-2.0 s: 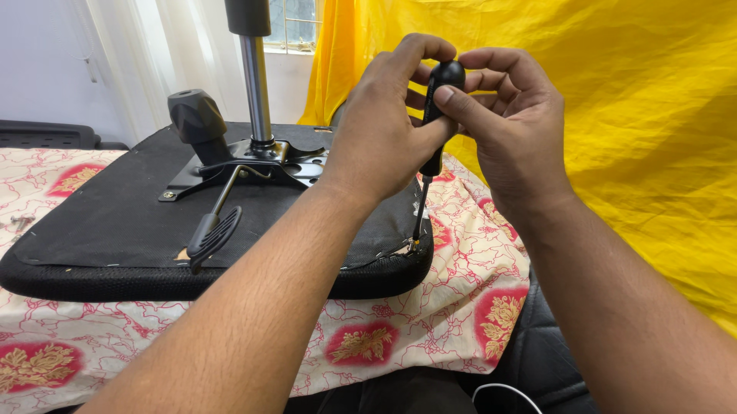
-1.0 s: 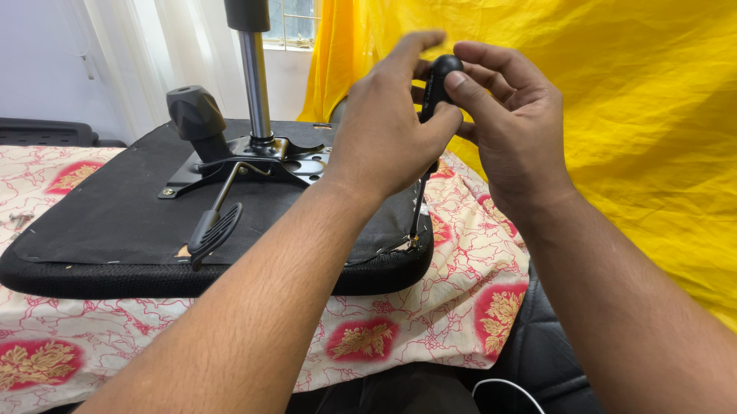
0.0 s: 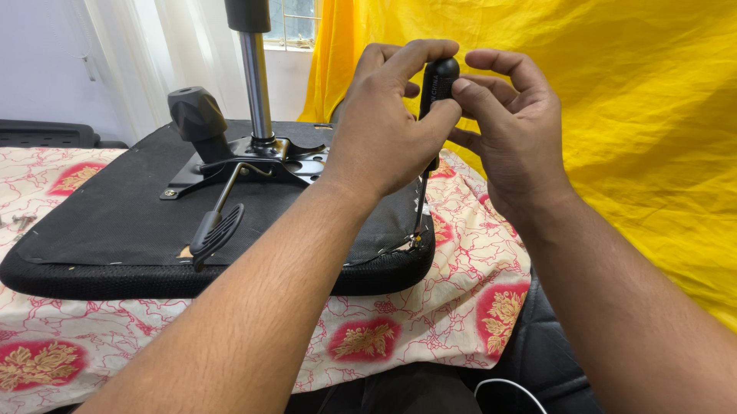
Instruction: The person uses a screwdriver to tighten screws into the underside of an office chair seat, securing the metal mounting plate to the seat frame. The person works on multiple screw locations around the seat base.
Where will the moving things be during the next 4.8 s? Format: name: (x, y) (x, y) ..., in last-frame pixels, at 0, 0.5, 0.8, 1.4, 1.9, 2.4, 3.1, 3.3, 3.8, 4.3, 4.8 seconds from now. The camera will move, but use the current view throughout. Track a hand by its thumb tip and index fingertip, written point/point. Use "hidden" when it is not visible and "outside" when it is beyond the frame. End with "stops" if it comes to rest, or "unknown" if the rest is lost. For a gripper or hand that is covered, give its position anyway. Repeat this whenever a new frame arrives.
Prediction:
left hand: (448, 103)/(446, 52) (444, 106)/(437, 47) (456, 128)/(444, 54) (467, 126)/(440, 54) (454, 106)/(426, 55) (462, 102)/(439, 59) (449, 99)/(432, 49) (463, 114)/(446, 62) (456, 108)/(439, 50) (448, 103)/(425, 54) (464, 112)/(441, 55)
right hand: (463, 88)/(471, 61) (447, 93)/(462, 61) (440, 97)/(463, 47) (449, 88)/(465, 57) (462, 83)/(466, 57) (449, 87)/(458, 53) (454, 92)/(456, 56) (443, 92)/(453, 56) (456, 81)/(454, 51) (483, 68)/(466, 61) (480, 71)/(466, 61)

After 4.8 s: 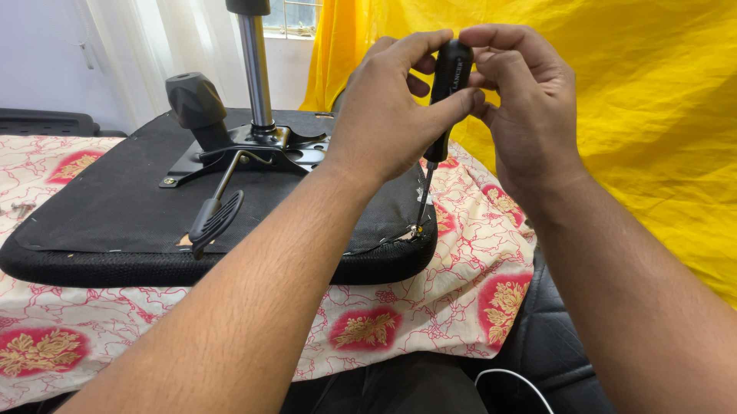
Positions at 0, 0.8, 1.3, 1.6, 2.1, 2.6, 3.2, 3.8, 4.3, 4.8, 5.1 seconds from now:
left hand: (469, 96)/(446, 36) (459, 110)/(445, 45) (445, 106)/(433, 51) (449, 106)/(447, 48) (446, 93)/(440, 39) (465, 120)/(454, 44) (459, 108)/(443, 39) (451, 111)/(421, 24) (447, 107)/(422, 45) (459, 113)/(437, 50) (456, 107)/(440, 47)
right hand: (487, 53)/(472, 42) (468, 77)/(463, 46) (473, 71)/(472, 47) (467, 85)/(459, 56) (473, 92)/(471, 46) (468, 86)/(474, 50) (461, 85)/(468, 52) (458, 91)/(460, 58) (464, 78)/(457, 55) (451, 87)/(454, 55) (460, 76)/(459, 48)

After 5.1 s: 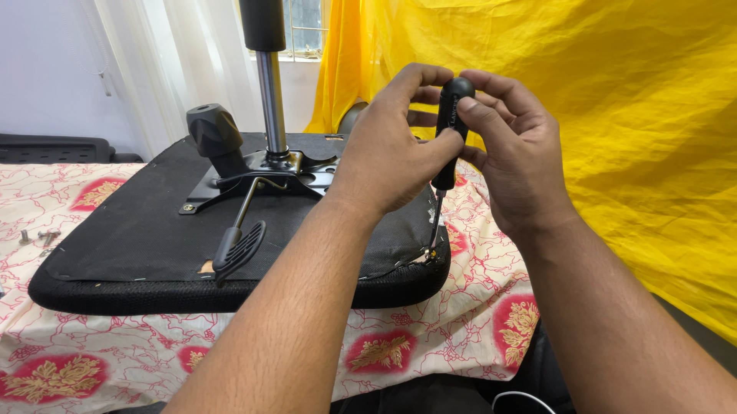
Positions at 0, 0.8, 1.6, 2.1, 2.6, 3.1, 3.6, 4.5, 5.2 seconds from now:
left hand: (463, 133)/(446, 77) (464, 138)/(445, 79) (456, 138)/(445, 89) (462, 143)/(442, 90) (479, 152)/(445, 96) (463, 136)/(446, 80) (464, 146)/(440, 90) (461, 144)/(448, 92) (480, 151)/(454, 94)
right hand: (466, 104)/(464, 77) (460, 114)/(471, 85) (475, 106)/(469, 83) (485, 100)/(474, 90) (463, 110)/(479, 98) (480, 105)/(465, 99) (489, 101)/(492, 99) (478, 101)/(482, 92) (456, 112)/(484, 85)

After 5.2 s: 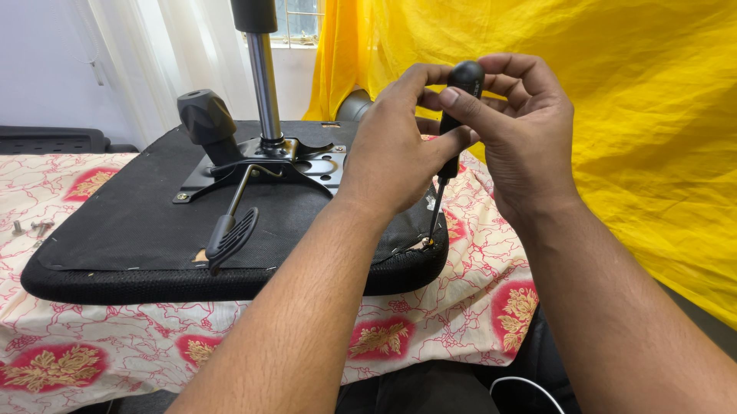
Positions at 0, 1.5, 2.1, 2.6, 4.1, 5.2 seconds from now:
left hand: (477, 137)/(451, 77) (453, 111)/(431, 61) (448, 114)/(430, 62) (470, 123)/(437, 71) (467, 121)/(450, 75) (463, 127)/(427, 78)
right hand: (453, 95)/(481, 67) (473, 79)/(477, 61) (479, 83)/(473, 60) (463, 90)/(470, 54) (475, 81)/(465, 58) (471, 75)/(457, 63)

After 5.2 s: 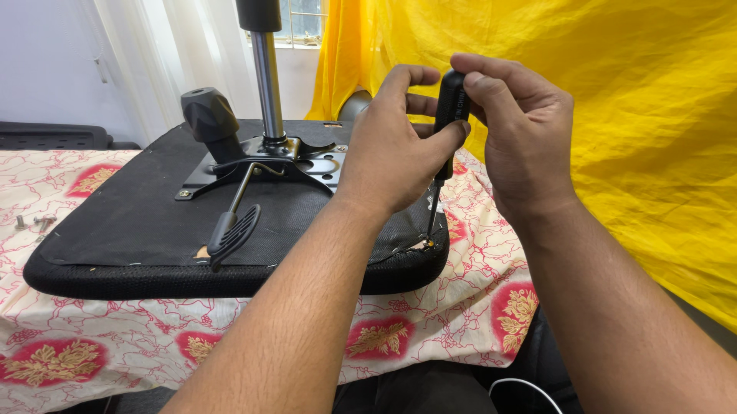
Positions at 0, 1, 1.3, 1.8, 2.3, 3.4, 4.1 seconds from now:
left hand: (466, 128)/(431, 79) (465, 121)/(436, 61) (478, 144)/(437, 80) (473, 150)/(446, 103) (440, 229)/(429, 221) (437, 229)/(430, 221) (431, 232)/(424, 226)
right hand: (475, 76)/(461, 64) (458, 88)/(461, 63) (472, 83)/(465, 62) (479, 82)/(471, 58) (481, 77)/(471, 54) (458, 86)/(464, 64) (440, 97)/(452, 59)

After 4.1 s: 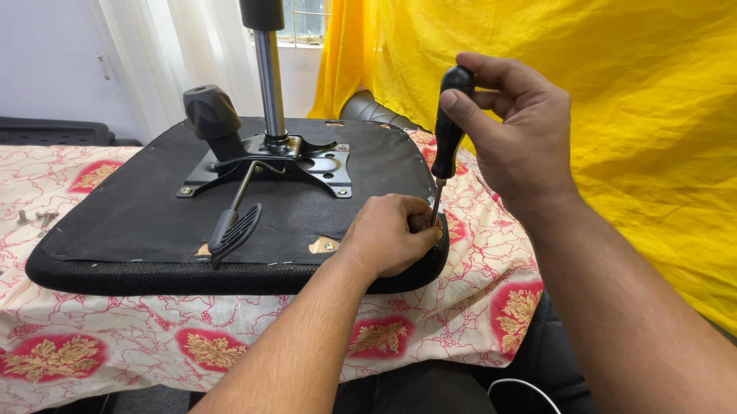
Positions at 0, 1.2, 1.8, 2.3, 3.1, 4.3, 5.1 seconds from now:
black-handled screwdriver: (444, 154) (440, 154) (432, 155) (433, 156) (434, 156) (435, 167) (232, 112)
left hand: (436, 232)/(428, 226) (434, 236)/(424, 227) (433, 240)/(429, 225) (432, 240)/(430, 225) (429, 239)/(423, 225) (398, 186)/(414, 202) (191, 113)/(212, 123)
right hand: (446, 97)/(457, 60) (430, 103)/(455, 71) (431, 106)/(438, 59) (419, 110)/(440, 71) (437, 118)/(451, 60) (475, 134)/(469, 133) (255, 68)/(267, 86)

